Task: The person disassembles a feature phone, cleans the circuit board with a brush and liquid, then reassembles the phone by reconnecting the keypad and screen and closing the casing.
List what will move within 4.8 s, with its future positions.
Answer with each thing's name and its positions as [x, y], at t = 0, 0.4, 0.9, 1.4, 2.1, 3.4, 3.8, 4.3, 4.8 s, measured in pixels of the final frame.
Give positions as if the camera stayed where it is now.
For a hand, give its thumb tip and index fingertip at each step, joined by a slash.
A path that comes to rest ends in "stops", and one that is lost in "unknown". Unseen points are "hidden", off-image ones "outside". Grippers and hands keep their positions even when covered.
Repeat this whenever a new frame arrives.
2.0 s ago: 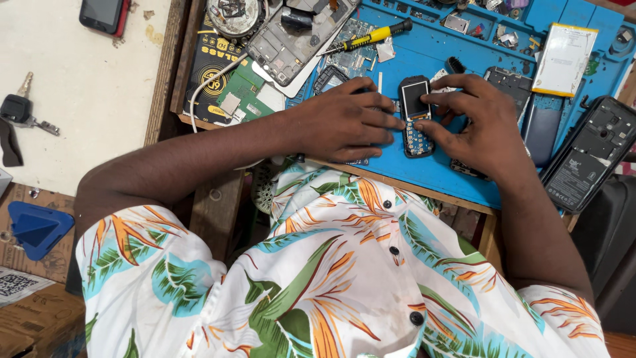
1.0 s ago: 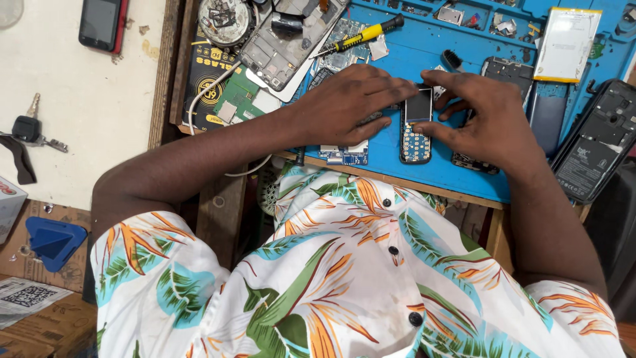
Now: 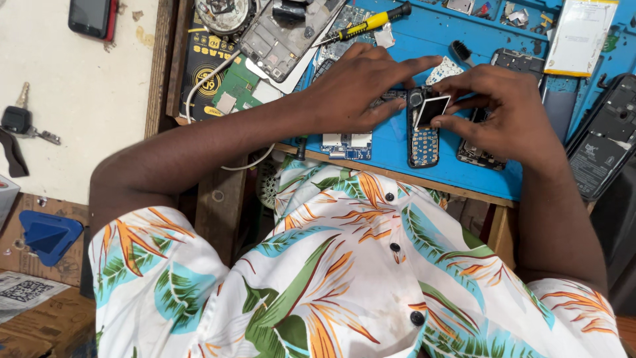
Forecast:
left hand: [397, 106]/[432, 61] [395, 114]/[414, 95] [398, 109]/[423, 88] [391, 117]/[425, 85] [388, 113]/[420, 86] [397, 127]/[423, 94] [399, 128]/[424, 94] [400, 125]/[425, 95] [393, 123]/[429, 94]
right hand: [436, 124]/[438, 89] [439, 132]/[440, 110] [437, 134]/[437, 108] [436, 129]/[436, 105] [434, 116]/[442, 96] [430, 126]/[434, 88] [429, 127]/[438, 89] [449, 126]/[440, 94] [440, 126]/[441, 95]

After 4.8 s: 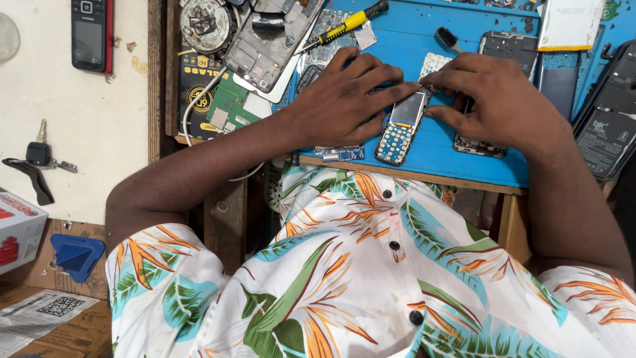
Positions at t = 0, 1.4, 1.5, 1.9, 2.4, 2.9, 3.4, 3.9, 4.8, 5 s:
feature phone body with blue circuit board and screen: [402, 125] [403, 125] [402, 126] [401, 123] [398, 121] [400, 112] [404, 105] stops
left hand: [379, 118]/[411, 85] [406, 117]/[416, 71] [405, 120]/[413, 70] [407, 109]/[414, 84] [406, 103]/[413, 80] [402, 99]/[411, 73] [403, 104]/[414, 76] [404, 110]/[416, 76] [400, 88]/[414, 62] [400, 89]/[413, 66]
right hand: [431, 115]/[429, 83] [427, 95]/[427, 74] [427, 97]/[428, 72] [434, 98]/[441, 77] [432, 92]/[443, 80] [428, 93]/[428, 73] [434, 100]/[437, 77] [433, 102]/[436, 77] [444, 78]/[432, 55] [438, 87]/[429, 57]

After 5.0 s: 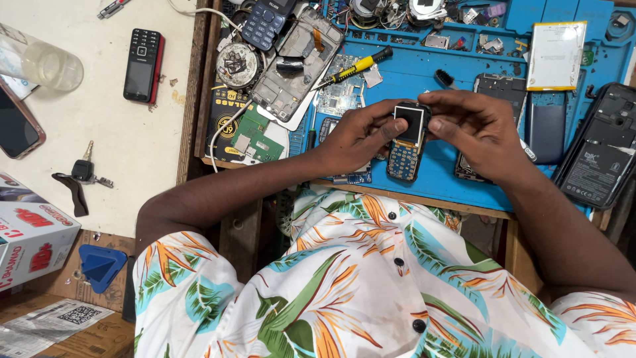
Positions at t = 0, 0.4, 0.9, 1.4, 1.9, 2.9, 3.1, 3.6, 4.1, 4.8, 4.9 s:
feature phone body with blue circuit board and screen: [406, 141] [411, 146] [407, 149] [412, 161] [412, 164] [409, 155] [411, 151] [407, 144] stops
left hand: [403, 127]/[415, 108] [410, 141]/[425, 106] [402, 131]/[420, 113] [408, 141]/[413, 130] [408, 149]/[410, 147] [405, 131]/[408, 124] [402, 160]/[410, 116] [400, 137]/[408, 108] [403, 153]/[413, 103] [402, 146]/[408, 114] [401, 146]/[409, 113]
right hand: [437, 125]/[428, 101] [435, 127]/[433, 108] [436, 135]/[427, 115] [434, 138]/[425, 127] [429, 144]/[423, 134] [432, 132]/[430, 122] [435, 124]/[437, 113] [436, 122]/[429, 108] [428, 131]/[430, 107] stops

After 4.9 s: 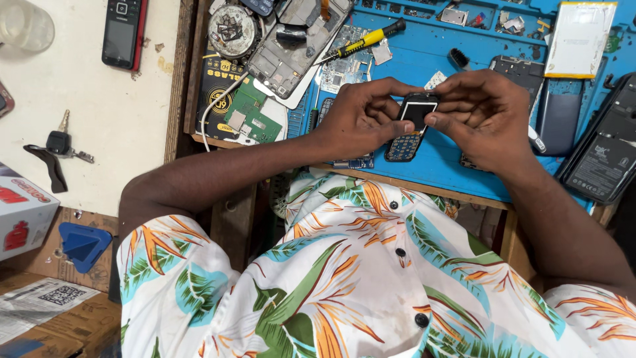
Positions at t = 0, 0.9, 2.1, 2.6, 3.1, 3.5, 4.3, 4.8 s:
feature phone body with blue circuit board and screen: [411, 127] [319, 79] [387, 89] [386, 90] [386, 102] [399, 107] [405, 115] [392, 109]
black phone front casing with keypad: [326, 109] [326, 109] [371, 91] [369, 93] [370, 106] [387, 112] [391, 126] [381, 119]
left hand: [411, 129]/[422, 95] [305, 71]/[305, 33] [367, 79]/[380, 35] [358, 71]/[381, 33] [374, 101]/[391, 60] [381, 123]/[401, 84] [385, 128]/[417, 89] [390, 123]/[406, 91]
right hand: [433, 115]/[445, 90] [395, 162]/[396, 125] [411, 106]/[415, 82] [407, 108]/[414, 89] [411, 113]/[417, 84] [414, 119]/[425, 93] [421, 123]/[430, 101] [411, 114]/[421, 91]

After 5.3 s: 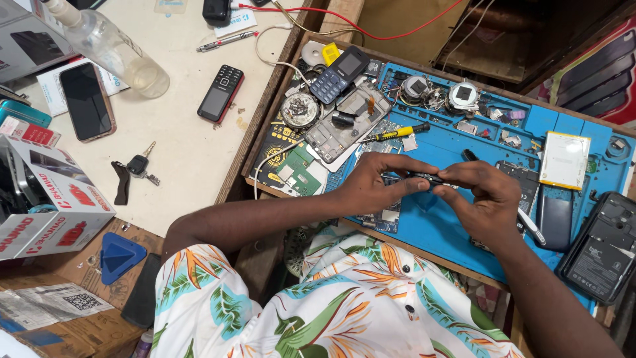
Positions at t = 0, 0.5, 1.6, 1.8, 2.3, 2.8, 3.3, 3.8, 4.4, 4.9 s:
left hand: [425, 188]/[436, 173] [425, 185]/[436, 166] [418, 193]/[434, 169] [416, 192]/[432, 167] [416, 189]/[430, 168] [419, 199]/[432, 177] [418, 201]/[429, 180] [418, 201]/[430, 184] [422, 198]/[427, 187] [420, 202]/[426, 188]
right hand: [437, 191]/[444, 174] [435, 184]/[447, 169] [425, 208]/[440, 192] [427, 206]/[439, 191] [430, 199]/[439, 186] [435, 203]/[447, 177] [437, 199]/[444, 182] [438, 199]/[445, 186] [433, 200]/[444, 192] [430, 197]/[438, 191]

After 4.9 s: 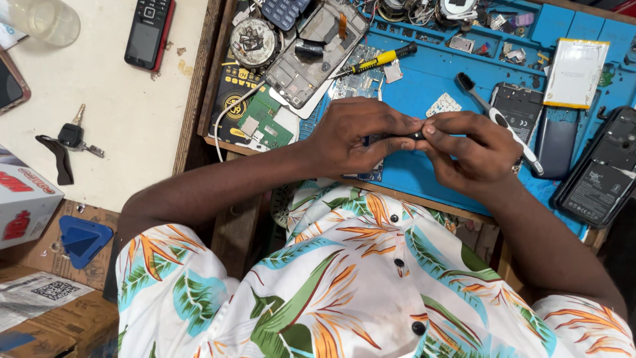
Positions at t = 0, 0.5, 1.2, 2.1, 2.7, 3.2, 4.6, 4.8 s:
feature phone body with blue circuit board and screen: [409, 135] [407, 134] hidden hidden [427, 137] [417, 147] [406, 153] [406, 153]
black phone front casing with keypad: [409, 137] [407, 136] hidden hidden [427, 138] [417, 149] [404, 153] [404, 153]
left hand: [406, 149]/[413, 131] [407, 151]/[417, 129] [408, 132]/[414, 128] [406, 136]/[407, 126] [413, 141]/[424, 119] [407, 150]/[420, 134] [413, 165]/[415, 132] [413, 168]/[412, 134]
right hand: [418, 140]/[427, 134] [418, 145]/[431, 133] [424, 141]/[429, 130] [424, 142]/[419, 125] [438, 147]/[434, 127] [421, 162]/[420, 138] [425, 144]/[429, 117] [424, 150]/[429, 124]

